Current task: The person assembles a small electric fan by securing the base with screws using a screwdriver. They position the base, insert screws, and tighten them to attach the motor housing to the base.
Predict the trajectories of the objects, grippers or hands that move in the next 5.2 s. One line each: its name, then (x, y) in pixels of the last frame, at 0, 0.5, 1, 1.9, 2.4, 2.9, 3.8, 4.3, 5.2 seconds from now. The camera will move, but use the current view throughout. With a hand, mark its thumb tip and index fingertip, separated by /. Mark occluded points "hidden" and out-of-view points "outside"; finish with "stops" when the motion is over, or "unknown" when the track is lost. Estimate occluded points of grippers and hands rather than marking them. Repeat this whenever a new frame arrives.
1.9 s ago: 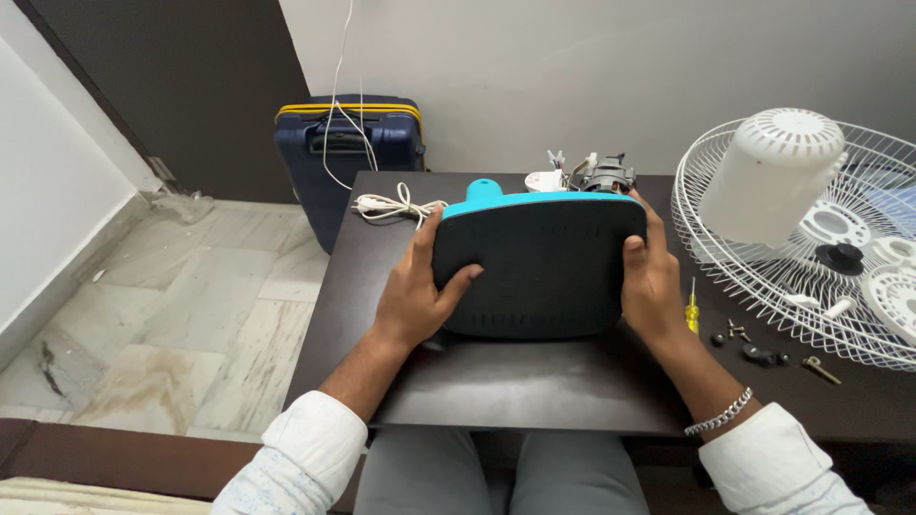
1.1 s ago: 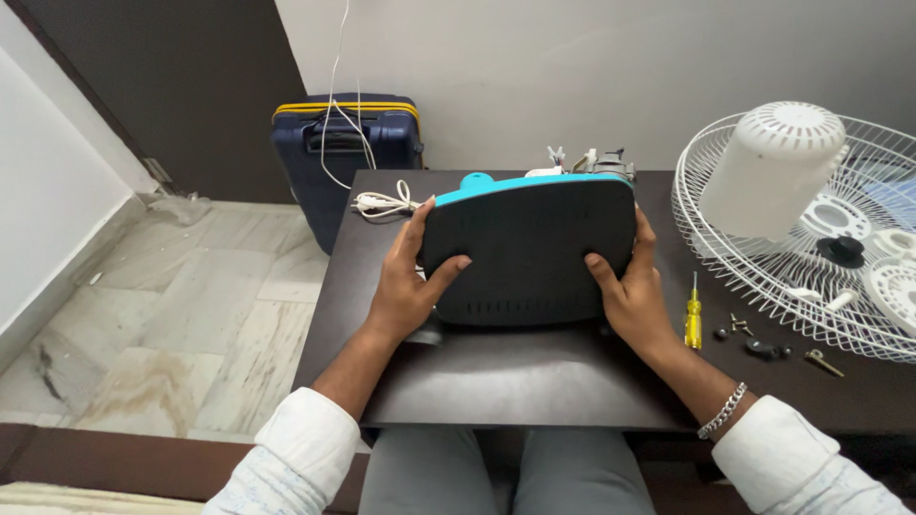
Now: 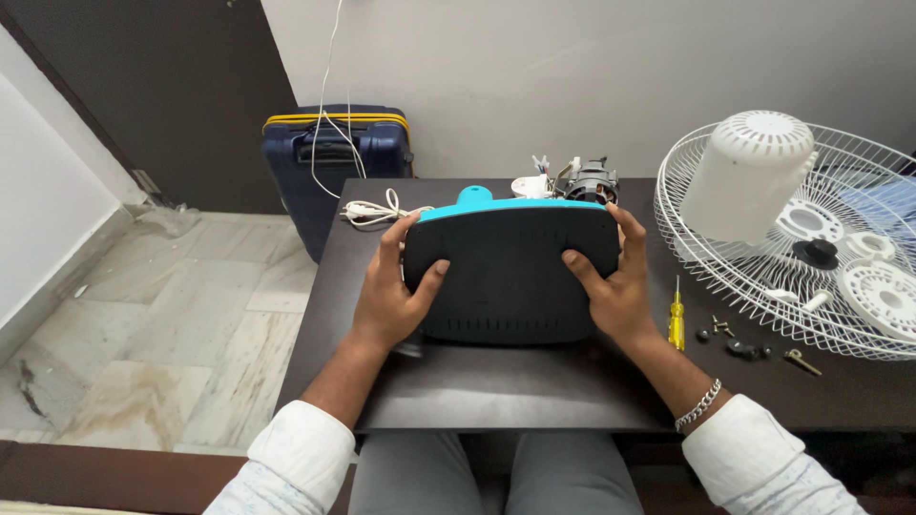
small black rubber foot with screw: (703, 335) (703, 335) (703, 335) (703, 335) (703, 335) (697, 327) (597, 234) (590, 228) (592, 227)
left hand: (445, 265)/(419, 217) (509, 271)/(491, 202) (542, 258)/(555, 194) (569, 245)/(559, 194) stops
right hand: (567, 256)/(609, 206) (566, 261)/(608, 209) (564, 281)/(618, 206) (545, 335)/(584, 264) (676, 308)/(676, 296) (694, 331)/(698, 323) (602, 247)/(606, 230) (596, 241)/(599, 230) (595, 237)/(603, 207)

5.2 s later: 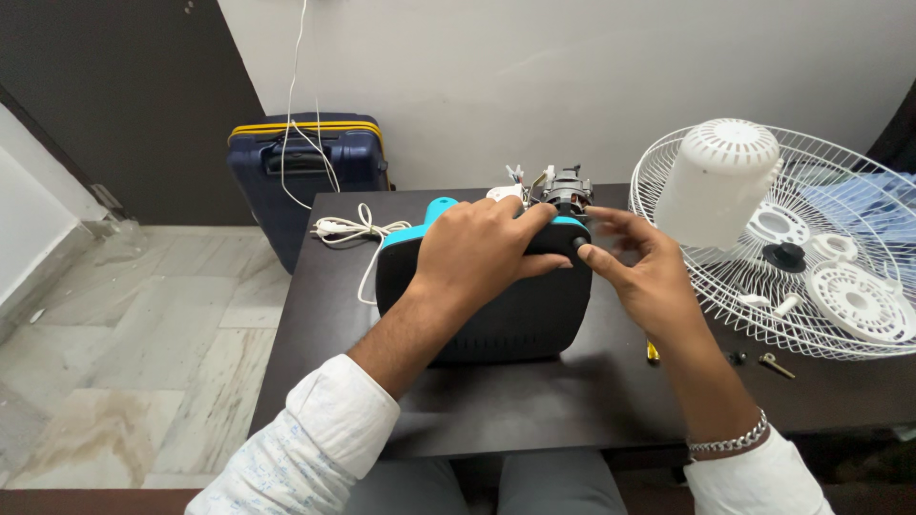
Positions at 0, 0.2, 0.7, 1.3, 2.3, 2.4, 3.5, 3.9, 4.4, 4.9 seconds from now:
yellow screwdriver: (651, 348) (651, 348) (651, 348) (651, 348) (658, 300) (659, 314) (643, 304) (619, 297) (608, 289) (596, 262)
left hand: (563, 265)/(540, 213) (563, 263)/(540, 212) (566, 260)/(585, 241) (578, 259)/(578, 241) (576, 254)/(580, 239) stops
right hand: (582, 253)/(589, 220) (582, 248)/(579, 226) (584, 246)/(581, 231) (619, 299)/(651, 288) (644, 303)/(652, 280) (628, 318)/(645, 287) (623, 260)/(597, 264) (578, 283)/(601, 258) (589, 321)/(595, 310) (607, 295)/(597, 289)

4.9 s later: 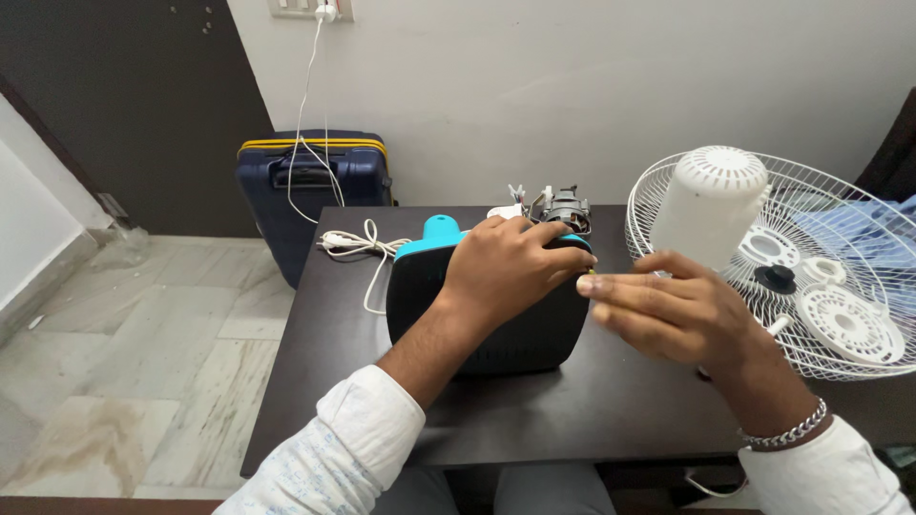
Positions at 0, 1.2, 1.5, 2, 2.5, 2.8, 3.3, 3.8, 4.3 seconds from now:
yellow screwdriver: (594, 279) (607, 297) (609, 290) (599, 301) (597, 310) (596, 300) (595, 307) (592, 298) (599, 291)
left hand: (578, 267)/(579, 259) (580, 271)/(590, 258) (579, 269)/(587, 259) (580, 269)/(589, 258) (581, 268)/(587, 256) (581, 268)/(590, 239) (578, 269)/(580, 258) stops
right hand: (605, 312)/(595, 306) (592, 339)/(594, 338) (610, 321)/(609, 327) (590, 345)/(592, 351) (585, 338)/(580, 354) (592, 357)/(593, 344) (581, 344)/(589, 349) (588, 334)/(599, 339) (602, 330)/(604, 331)

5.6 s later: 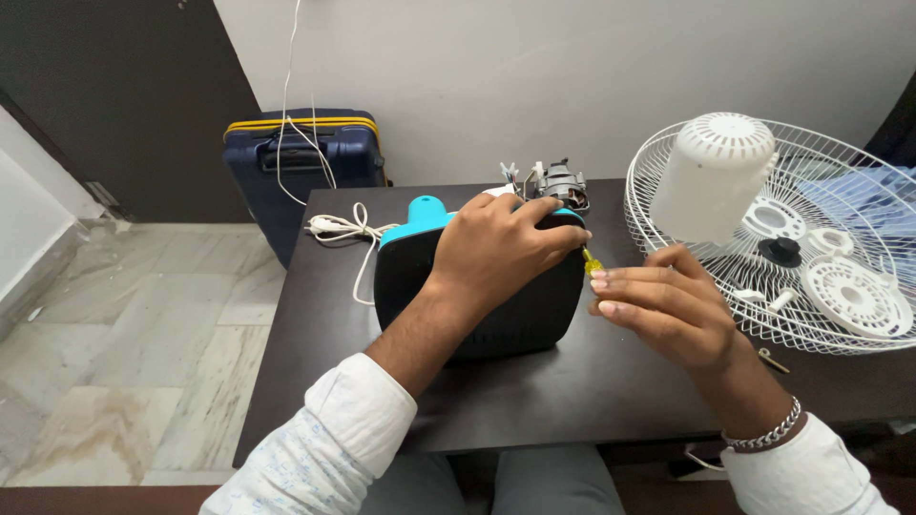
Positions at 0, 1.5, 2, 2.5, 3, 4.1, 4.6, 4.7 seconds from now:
yellow screwdriver: (594, 267) (618, 281) (601, 304) stops
small black rubber foot with screw: hidden hidden hidden hidden (705, 346) (711, 343) (624, 320) (590, 322)
left hand: (570, 243)/(576, 231) (543, 276)/(556, 243) outside outside (539, 225)/(543, 198) (521, 195)/(491, 202) (560, 280)/(570, 267) (565, 325)/(581, 301)
right hand: (595, 315)/(611, 306) (624, 320)/(619, 305) (617, 329)/(607, 309) (665, 329)/(665, 315) (737, 372)/(741, 351) (700, 353)/(709, 338) (630, 335)/(629, 321) (593, 333)/(590, 322)

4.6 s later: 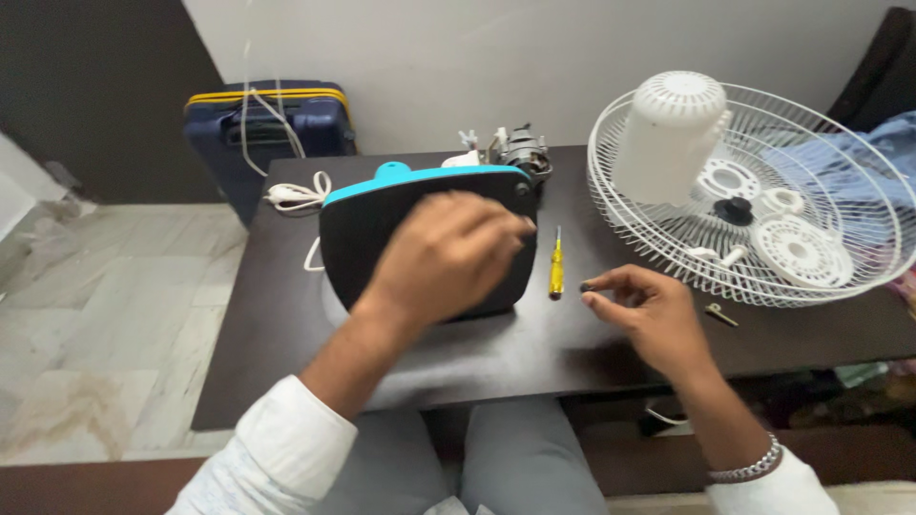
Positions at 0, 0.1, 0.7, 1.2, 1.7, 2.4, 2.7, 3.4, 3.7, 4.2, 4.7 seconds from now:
small black rubber foot with screw: (585, 288) (552, 290) (463, 313) (459, 314) (515, 310) (525, 305) (521, 306) (528, 299) stops
left hand: (512, 243)/(520, 229) (518, 287)/(532, 263) (451, 324)/(456, 307) (447, 321)/(448, 312) (495, 318)/(502, 299) (479, 223)/(464, 171) (483, 226)/(465, 171) (481, 231)/(464, 171) stops
right hand: (590, 301)/(590, 289) (554, 300)/(552, 290) (467, 315)/(461, 301) (466, 323)/(460, 306) (528, 311)/(519, 300) (533, 315)/(530, 297) (529, 316)/(526, 298) (534, 310)/(534, 293) (529, 312)/(531, 295) (524, 308)/(539, 285) (527, 303)/(552, 247)

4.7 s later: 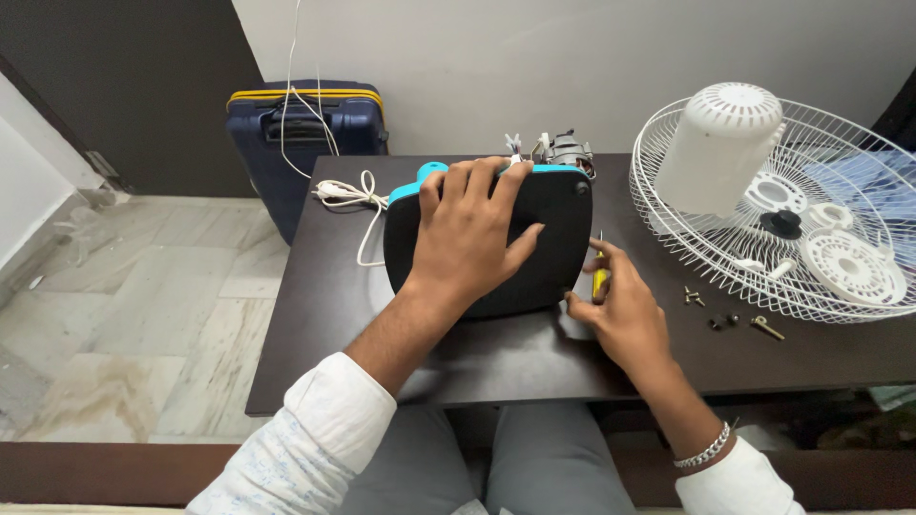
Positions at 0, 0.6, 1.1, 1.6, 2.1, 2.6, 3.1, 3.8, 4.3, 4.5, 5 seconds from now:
yellow screwdriver: (600, 272) (600, 272) (600, 272) (600, 272) (609, 278) (608, 314) (610, 332) stops
left hand: (534, 230)/(522, 164) (529, 231)/(521, 162) (554, 283)/(563, 262) (559, 294)/(556, 292) (559, 298)/(554, 288) (561, 294)/(554, 288) (562, 292)/(553, 290) (560, 291)/(552, 291) (563, 293)/(565, 279) (558, 285)/(563, 234) (517, 196)/(465, 177)
right hand: (568, 299)/(595, 245) (568, 298)/(582, 249) (571, 297)/(587, 251) (578, 297)/(594, 260) (593, 290)/(611, 281) (611, 327)/(610, 309) (604, 343)/(601, 322) (605, 339)/(604, 317) (600, 339)/(608, 314) (602, 341)/(610, 314) (600, 339)/(614, 327)

